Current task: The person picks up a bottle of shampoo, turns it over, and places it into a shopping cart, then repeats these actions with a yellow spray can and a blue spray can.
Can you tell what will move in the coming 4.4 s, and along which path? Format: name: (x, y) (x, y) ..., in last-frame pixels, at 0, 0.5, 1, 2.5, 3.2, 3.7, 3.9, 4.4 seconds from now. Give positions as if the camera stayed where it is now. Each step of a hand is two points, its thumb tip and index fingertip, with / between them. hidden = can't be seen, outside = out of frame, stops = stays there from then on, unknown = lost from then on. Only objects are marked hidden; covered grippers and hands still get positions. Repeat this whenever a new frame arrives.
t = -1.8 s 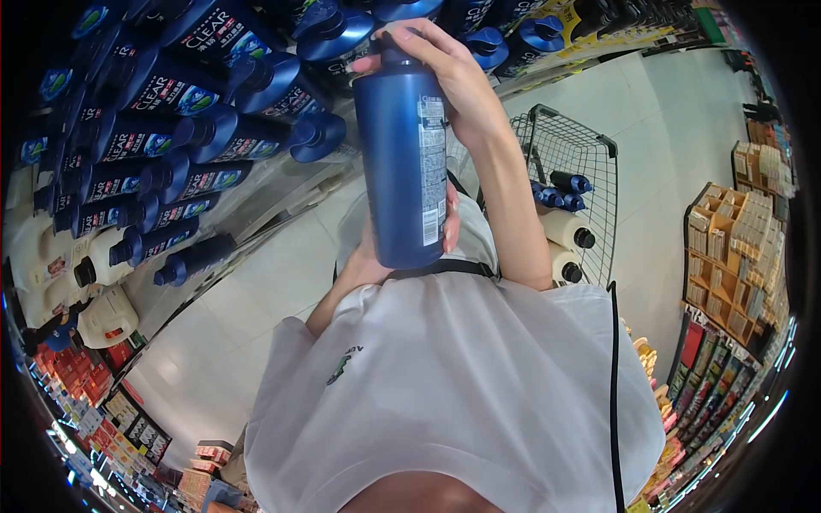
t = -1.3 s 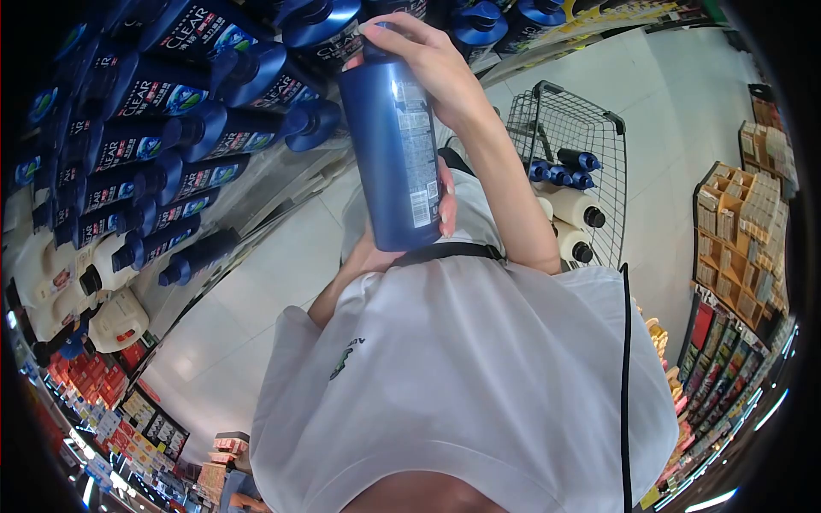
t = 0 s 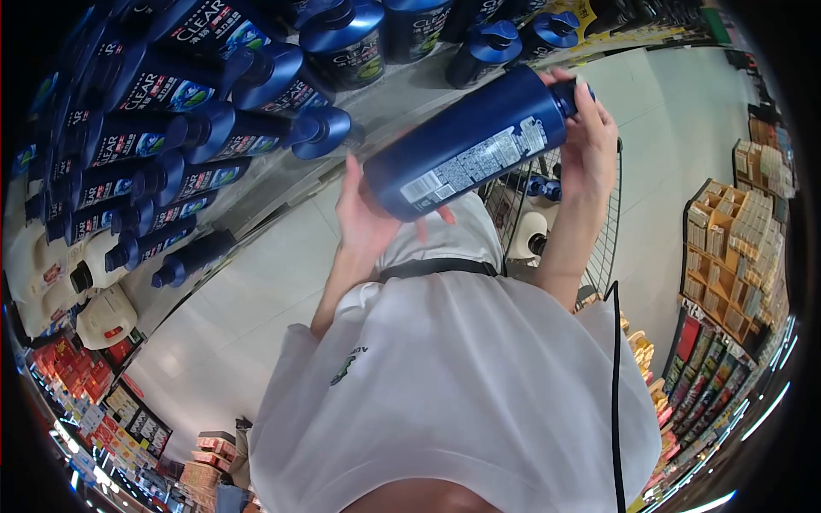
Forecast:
blue pump shampoo bottle: (470, 144) (458, 166) (458, 172) (472, 197) (586, 191) (566, 160) (555, 165) (566, 157)
left hand: (338, 151)/(419, 134) (400, 187)/(388, 131) (410, 194)/(387, 134) (481, 223)/(508, 172) (571, 174)/(563, 148) (527, 204)/(533, 178) stops
right hand: (571, 80)/(555, 71) (544, 172)/(552, 166) (539, 194)/(551, 175) (446, 195)/(437, 174) (606, 237)/(602, 223) (572, 168)/(574, 169) (564, 175)/(564, 176) (551, 153)/(556, 155)

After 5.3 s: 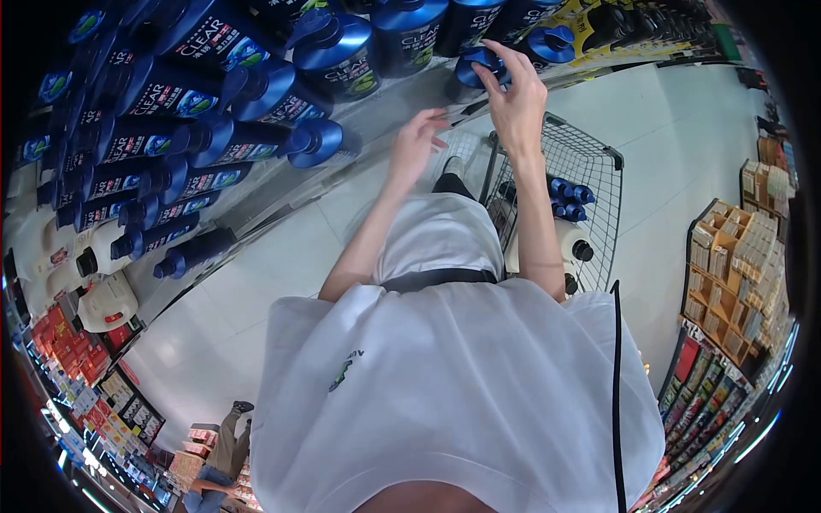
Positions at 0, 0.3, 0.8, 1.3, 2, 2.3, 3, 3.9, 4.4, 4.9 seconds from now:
blue pump shampoo bottle with lime label: (476, 73) (488, 125) (465, 192) (439, 196) (449, 195) (450, 196) (445, 194) (412, 192) (439, 170) (429, 174)
left hand: (430, 132)/(442, 113) (425, 112)/(435, 104) (424, 181)/(457, 185) (404, 187)/(435, 191) (410, 186)/(442, 191) (412, 187)/(442, 192) (407, 180)/(440, 190) (420, 202)/(459, 225) (388, 165)/(452, 177) (388, 170)/(447, 178)
right hand: (479, 68)/(486, 44) (497, 106)/(524, 78) (505, 95)/(478, 78) (475, 101)/(454, 90) (484, 108)/(462, 96) (489, 110)/(465, 97) (482, 109)/(461, 94) (443, 94)/(425, 72) (478, 76)/(486, 57) (463, 98)/(468, 74)

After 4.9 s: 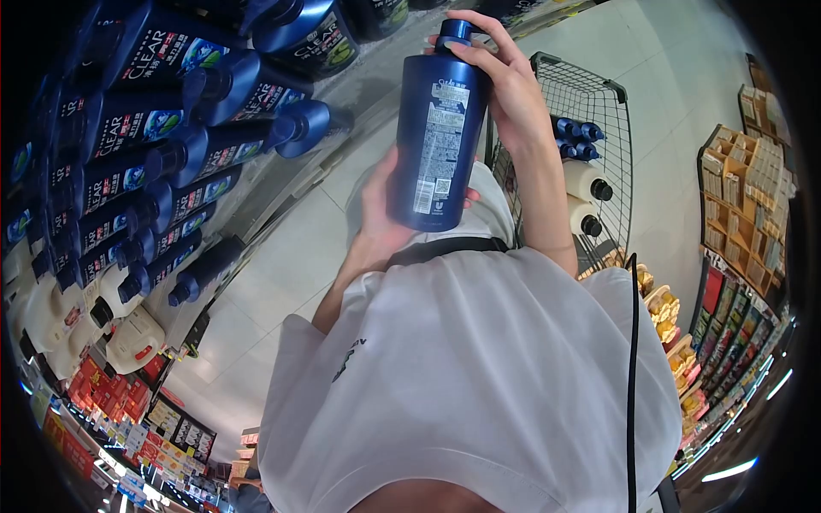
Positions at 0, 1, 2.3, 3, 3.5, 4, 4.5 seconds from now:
blue pump shampoo bottle with lime label: (439, 136) (438, 132) (419, 146) (422, 182) (432, 183) (491, 187) (596, 169)
left hand: (387, 139)/(454, 136) (363, 146)/(428, 130) (356, 197)/(324, 130) (419, 230)/(375, 148) (426, 226)/(393, 171) (494, 211)/(515, 149) (588, 152)/(583, 108)
right hand: (456, 46)/(454, 19) (478, 50)/(480, 21) (506, 142)/(499, 105) (464, 200)/(446, 174) (428, 206)/(412, 174) (483, 196)/(477, 168) (616, 230)/(614, 205)

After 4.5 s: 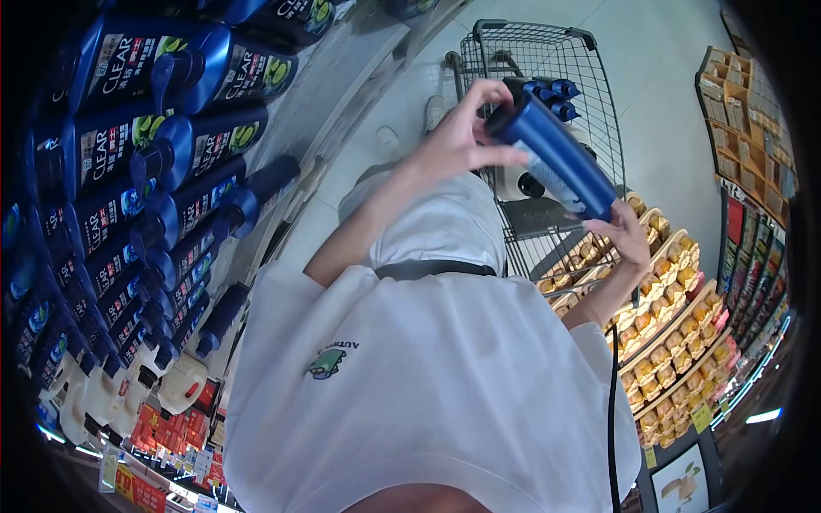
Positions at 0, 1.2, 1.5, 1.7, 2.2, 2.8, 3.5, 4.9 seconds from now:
blue pump shampoo bottle with lime label: (554, 154) (500, 94) stops
wire shopping cart: (545, 147) (545, 147) (558, 143) (554, 154) (556, 149) (578, 127) (600, 83) (610, 44)
left hand: (520, 157)/(511, 99) (500, 150)/(498, 126) (497, 124)/(495, 118) (503, 112)/(495, 100) (508, 103)/(497, 87) (527, 67)/(522, 57) (553, 33)/(548, 28) outside
right hand: (585, 221)/(582, 191) (511, 99)/(515, 91) (502, 129)/(509, 125) (481, 156)/(495, 140) (492, 156)/(498, 131) (522, 119)/(525, 95) (547, 80)/(547, 60) (557, 43)/(553, 54)

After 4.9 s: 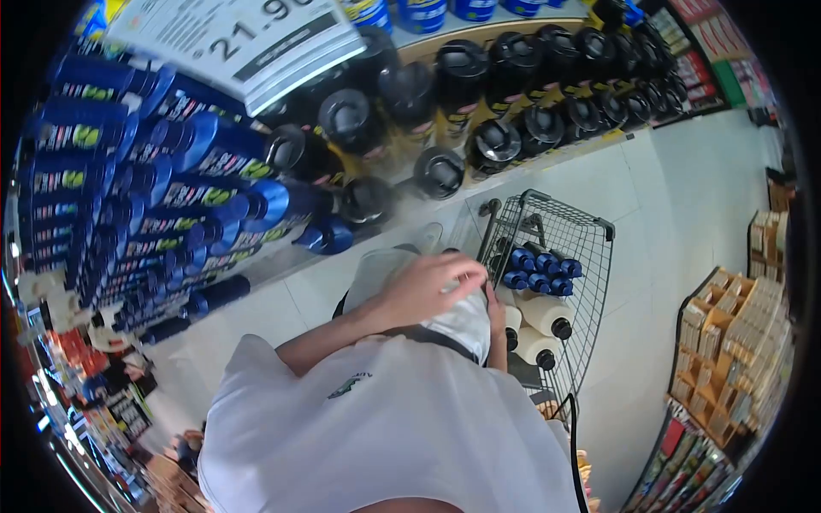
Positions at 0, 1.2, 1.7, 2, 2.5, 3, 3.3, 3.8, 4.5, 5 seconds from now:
wire shopping cart: (546, 298) (535, 317) stops
yellow and black spray can: (439, 177) (392, 203) (400, 262) (458, 277) (473, 303) (409, 333) (387, 329) (431, 302) (442, 305) (444, 312)
left hand: (476, 283)/(479, 274) (382, 230)/(366, 190) (378, 294)/(352, 232) (429, 288)/(420, 224) (437, 295)/(462, 304) (386, 328)/(418, 348) (343, 333)/(382, 353) (390, 317)/(424, 336) (407, 324)/(440, 341) (405, 330)/(433, 337)
right hand: (488, 287)/(486, 291) (399, 234)/(416, 191) (373, 312)/(426, 247) (412, 305)/(503, 247) (501, 289)/(519, 267) (471, 289)/(417, 274) (428, 296)/(370, 287) (502, 250)/(423, 233) (510, 241)/(448, 215) (510, 268)/(448, 249)

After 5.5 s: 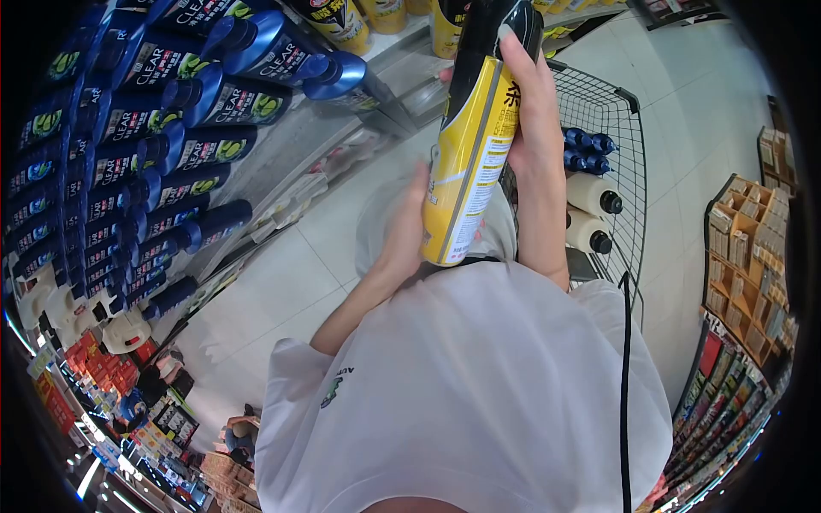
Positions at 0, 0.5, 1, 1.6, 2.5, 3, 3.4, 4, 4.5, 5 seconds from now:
yellow and black spray can: (475, 139) (435, 190) (409, 218) (442, 171) (473, 133) (487, 132) (491, 140) (472, 169) (486, 210) (484, 191)
left hand: (420, 162)/(469, 181) (398, 211)/(452, 238) (364, 229)/(420, 245) (389, 195)/(437, 203) (383, 174)/(350, 95) (404, 164)/(372, 92) (423, 172)/(386, 94) (459, 198)/(444, 98) (506, 258)/(498, 179) (503, 224)/(498, 162)
right hand: (513, 30)/(469, 31) (499, 90)/(413, 80) (465, 113)/(389, 126) (492, 69)/(474, 64) (595, 144)/(590, 115) (601, 137)/(592, 119) (592, 152)/(581, 131) (500, 211)/(490, 152) (481, 216)/(444, 171) (460, 204)/(421, 180)

